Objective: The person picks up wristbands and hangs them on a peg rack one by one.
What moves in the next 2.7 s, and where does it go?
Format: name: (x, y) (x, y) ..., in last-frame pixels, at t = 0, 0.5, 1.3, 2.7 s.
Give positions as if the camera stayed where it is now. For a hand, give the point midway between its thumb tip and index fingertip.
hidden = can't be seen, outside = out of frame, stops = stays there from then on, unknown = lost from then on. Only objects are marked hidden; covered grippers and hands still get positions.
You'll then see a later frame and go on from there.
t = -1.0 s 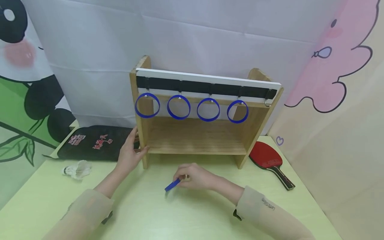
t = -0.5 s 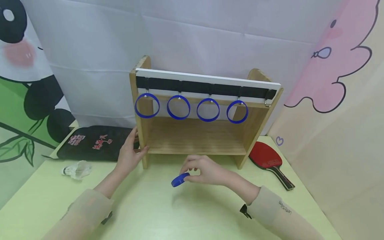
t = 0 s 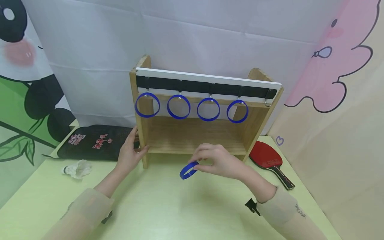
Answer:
blue wristband: (190, 170) (206, 152) (251, 125) (266, 112)
right hand: (187, 166) (206, 148) (255, 117) (267, 103)

